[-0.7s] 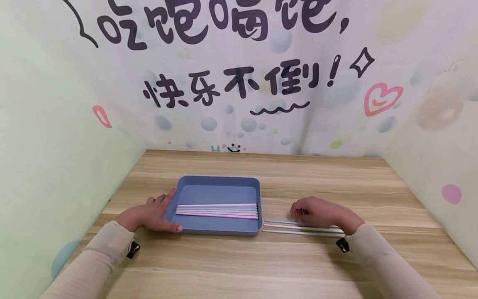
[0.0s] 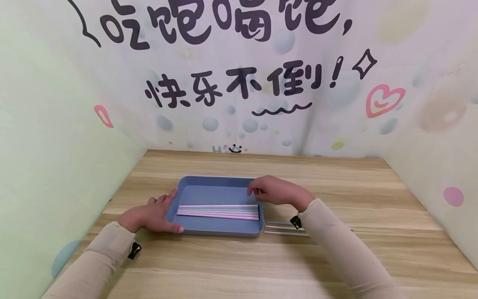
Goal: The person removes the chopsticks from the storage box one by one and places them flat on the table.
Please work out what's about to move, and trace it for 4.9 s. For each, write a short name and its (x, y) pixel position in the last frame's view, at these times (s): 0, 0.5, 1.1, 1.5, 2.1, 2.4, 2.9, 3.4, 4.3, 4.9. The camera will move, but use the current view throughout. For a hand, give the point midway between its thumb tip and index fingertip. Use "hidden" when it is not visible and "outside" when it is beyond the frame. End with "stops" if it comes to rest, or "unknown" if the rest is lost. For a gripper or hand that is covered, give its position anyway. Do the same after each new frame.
pale pink chopstick: (218, 206) (218, 206) (218, 206) (218, 206) (219, 206) (220, 204) (220, 202) (220, 199) (227, 193) (256, 196)
right hand: (251, 196) (230, 189) (214, 191) (213, 198) (217, 204) (218, 204) (217, 204) (217, 199) (227, 192) (255, 195)

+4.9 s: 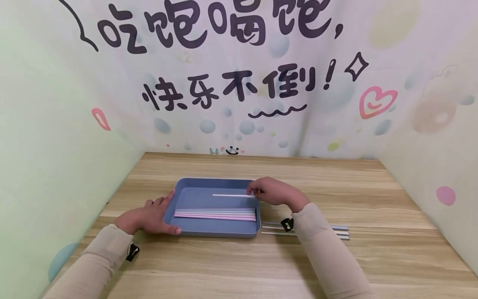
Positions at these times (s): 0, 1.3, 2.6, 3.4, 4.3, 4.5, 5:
pale pink chopstick: (252, 196) (302, 213) (304, 221) stops
right hand: (251, 196) (301, 211) (297, 213) (250, 200) (214, 202) (213, 204) (215, 206)

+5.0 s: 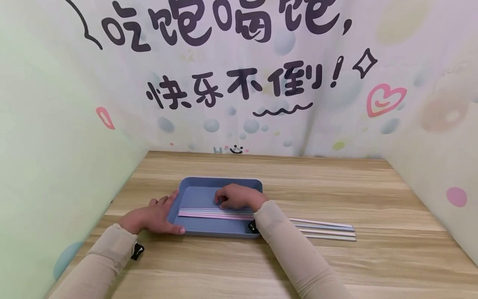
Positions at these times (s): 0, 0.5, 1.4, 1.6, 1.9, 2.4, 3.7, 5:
purple chopstick: (220, 208) (220, 209) (221, 206) (221, 206) (222, 205) (220, 202) (254, 200) (303, 208)
right hand: (219, 206) (218, 207) (218, 207) (217, 206) (217, 206) (214, 201) (252, 199) (297, 208)

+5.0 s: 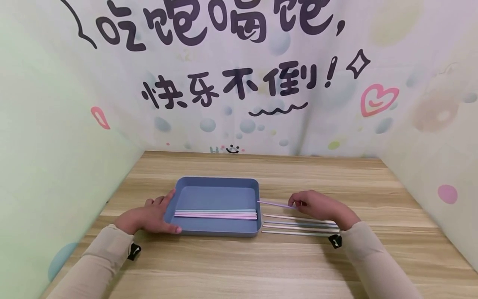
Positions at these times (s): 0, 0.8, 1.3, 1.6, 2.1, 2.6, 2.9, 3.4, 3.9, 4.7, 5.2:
purple chopstick: (298, 207) (306, 214) stops
right hand: (293, 206) (301, 212) (301, 212) (296, 204) (267, 196) (243, 194) (232, 194) (218, 198) (215, 205) stops

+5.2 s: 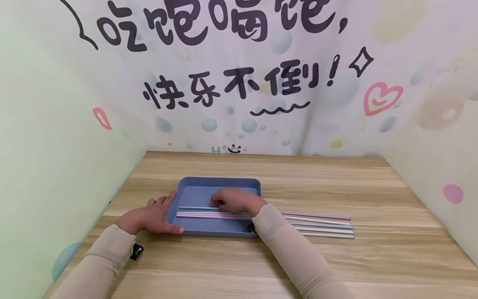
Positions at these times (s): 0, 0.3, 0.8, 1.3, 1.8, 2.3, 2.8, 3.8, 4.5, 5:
light blue chopstick: (219, 208) (219, 209) (219, 208) (218, 205) (217, 199) (222, 192) (241, 193) (289, 200) (305, 207) (307, 209)
right hand: (215, 207) (214, 208) (215, 208) (214, 205) (214, 199) (221, 192) (239, 192) (286, 200) (301, 205) (302, 208)

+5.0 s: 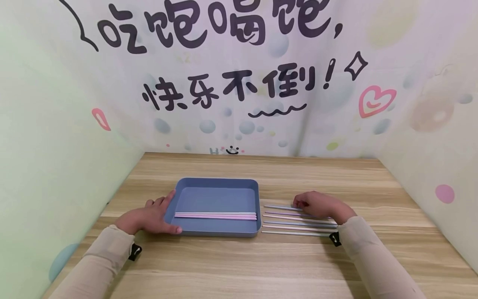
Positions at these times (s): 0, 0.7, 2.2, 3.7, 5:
right hand: (299, 208) (289, 201) (216, 201) (211, 210) (208, 205)

